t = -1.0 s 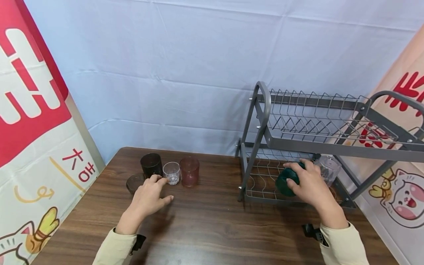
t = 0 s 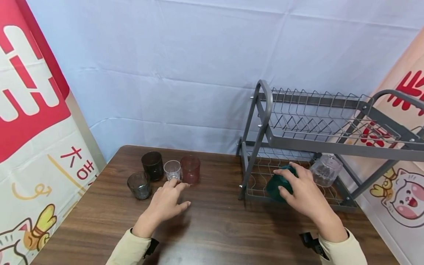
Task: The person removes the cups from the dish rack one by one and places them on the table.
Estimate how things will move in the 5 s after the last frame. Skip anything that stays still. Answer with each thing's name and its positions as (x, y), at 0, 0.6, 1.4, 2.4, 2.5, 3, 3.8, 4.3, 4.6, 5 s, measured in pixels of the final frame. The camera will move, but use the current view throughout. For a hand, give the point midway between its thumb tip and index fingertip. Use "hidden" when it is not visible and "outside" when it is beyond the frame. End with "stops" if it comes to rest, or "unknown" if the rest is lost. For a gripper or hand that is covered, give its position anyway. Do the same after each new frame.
teal plastic cup: (280, 184) (273, 187) (261, 188) (243, 194) (241, 194) (236, 195) (232, 196) (230, 196) stops
left hand: (195, 194) (204, 195) (216, 199) (226, 197) (226, 197) (225, 195) (223, 195) (222, 196) stops
right hand: (282, 180) (273, 184) (263, 186) (252, 191) (250, 192) (248, 189) stops

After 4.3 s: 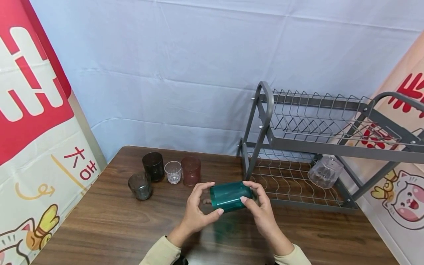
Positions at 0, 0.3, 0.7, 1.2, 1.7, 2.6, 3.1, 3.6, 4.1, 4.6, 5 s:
teal plastic cup: (231, 197) (228, 196) (227, 196) (216, 196) (202, 194) (188, 200) (178, 196) (174, 192) (171, 190) (169, 187) (167, 185)
left hand: (223, 196) (221, 195) (221, 195) (214, 193) (204, 190) (195, 192) (186, 189) (182, 186) (179, 181) (177, 178) (176, 176)
right hand: (247, 190) (246, 188) (247, 189) (246, 193) (258, 198) (274, 194) (285, 189) (289, 183) (295, 178) (300, 173) (304, 169)

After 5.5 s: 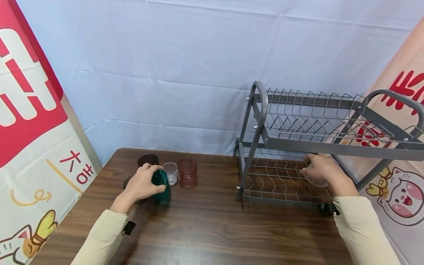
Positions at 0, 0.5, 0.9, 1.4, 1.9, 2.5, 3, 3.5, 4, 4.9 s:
left hand: (169, 177) (170, 177) (171, 177) (171, 177) (171, 176) (174, 179) (177, 182) (182, 187) (186, 192) (198, 197)
right hand: (307, 166) (310, 163) (311, 163) (315, 163) (318, 162) (319, 161) (321, 161) stops

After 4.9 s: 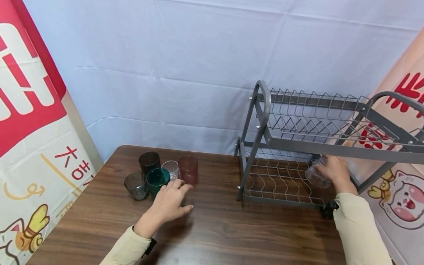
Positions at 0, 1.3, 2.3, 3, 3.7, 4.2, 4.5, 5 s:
large clear faceted cup: (321, 172) (314, 177) (305, 181) (299, 183) (292, 186) (284, 187) (280, 187) (275, 190)
left hand: (197, 196) (207, 195) (214, 198) (222, 198) (231, 197) (236, 199) (237, 199) (240, 198)
right hand: (323, 159) (318, 164) (308, 168) (303, 170) (295, 172) (288, 174) (284, 175) (281, 179)

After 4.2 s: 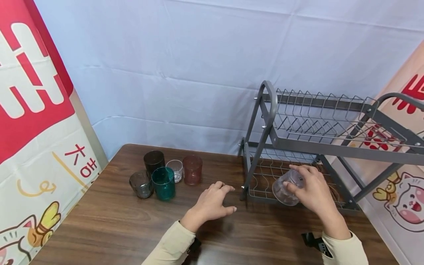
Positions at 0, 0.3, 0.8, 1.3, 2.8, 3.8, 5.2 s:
large clear faceted cup: (289, 187) (285, 187) (280, 190) (274, 193) (256, 193) (250, 195) (223, 194)
left hand: (240, 199) (242, 198) (245, 197) (247, 197) (243, 190) (245, 192) (229, 190)
right hand: (293, 174) (289, 175) (286, 179) (282, 182) (271, 182) (264, 184) (259, 193)

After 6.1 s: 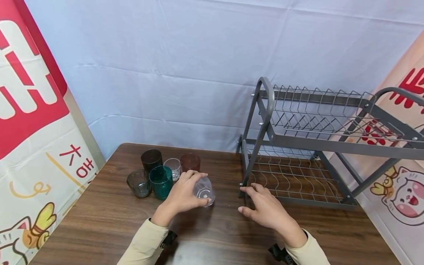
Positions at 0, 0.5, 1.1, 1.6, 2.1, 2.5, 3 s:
large clear faceted cup: (203, 191) (197, 190) (193, 188) (192, 188) stops
left hand: (214, 187) (209, 186) (205, 185) (204, 183) (202, 182) (199, 186) (193, 197)
right hand: (244, 197) (238, 199) (230, 200) (229, 200) (230, 200) (237, 201) (257, 207)

